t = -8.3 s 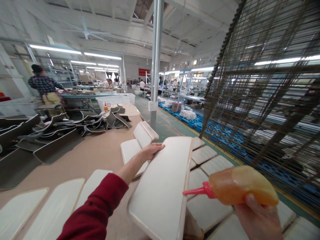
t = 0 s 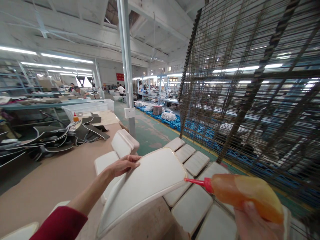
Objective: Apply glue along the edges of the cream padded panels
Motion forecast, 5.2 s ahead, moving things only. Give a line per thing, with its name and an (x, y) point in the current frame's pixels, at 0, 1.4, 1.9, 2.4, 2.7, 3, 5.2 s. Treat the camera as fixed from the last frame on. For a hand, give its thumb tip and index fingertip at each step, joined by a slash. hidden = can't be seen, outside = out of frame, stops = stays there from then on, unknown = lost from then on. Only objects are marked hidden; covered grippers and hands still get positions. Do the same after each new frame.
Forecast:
amber glue bottle with red nozzle: (241, 193) (225, 188) (222, 186) (213, 190) (211, 192) (208, 194) hidden
cream padded panel: (145, 185) (148, 192) (146, 194) (144, 197) (145, 197) (145, 197) (152, 171)
left hand: (141, 166)/(148, 163) (144, 171)/(150, 165) (141, 171)/(147, 166) (141, 170)/(147, 167) (142, 170)/(148, 166) (143, 168)/(148, 166) (148, 152)/(148, 150)
right hand: (239, 196)/(249, 190) (226, 188)/(234, 187) (222, 187)/(232, 183) (213, 189)/(220, 180) (210, 192)/(217, 191) (207, 193)/(215, 191) unknown

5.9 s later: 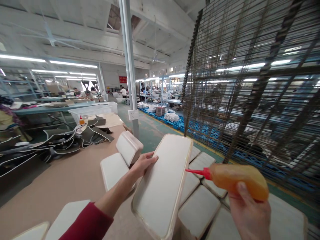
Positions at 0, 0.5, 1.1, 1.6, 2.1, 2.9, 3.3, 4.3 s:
amber glue bottle with red nozzle: (235, 179) (239, 187) (253, 174) (232, 170) (216, 166) (211, 173) (209, 177) (219, 166)
left hand: (160, 158)/(161, 155) (157, 160)/(160, 156) (156, 167)/(160, 160) (155, 164)/(159, 158) (160, 166)/(162, 160) (157, 173)/(165, 155) (159, 173)/(165, 155) (156, 174)/(162, 155)
right hand: (238, 178)/(247, 170) (249, 188)/(251, 179) (256, 174)/(263, 172) unknown

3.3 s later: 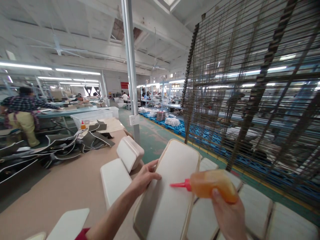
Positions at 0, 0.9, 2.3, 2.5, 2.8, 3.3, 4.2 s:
amber glue bottle with red nozzle: (211, 185) (221, 173) hidden hidden hidden (277, 210) (250, 193)
cream padded panel: (167, 193) (168, 195) (166, 183) (167, 183) (169, 186) (186, 203) (196, 209)
left hand: (161, 180)/(166, 161) (158, 181)/(163, 162) (155, 178)/(160, 160) (154, 180)/(160, 161) (156, 184)/(164, 166) (162, 206)/(174, 186) (166, 221)/(172, 194)
right hand: (213, 189)/(220, 180) (223, 177)/(230, 169) unknown

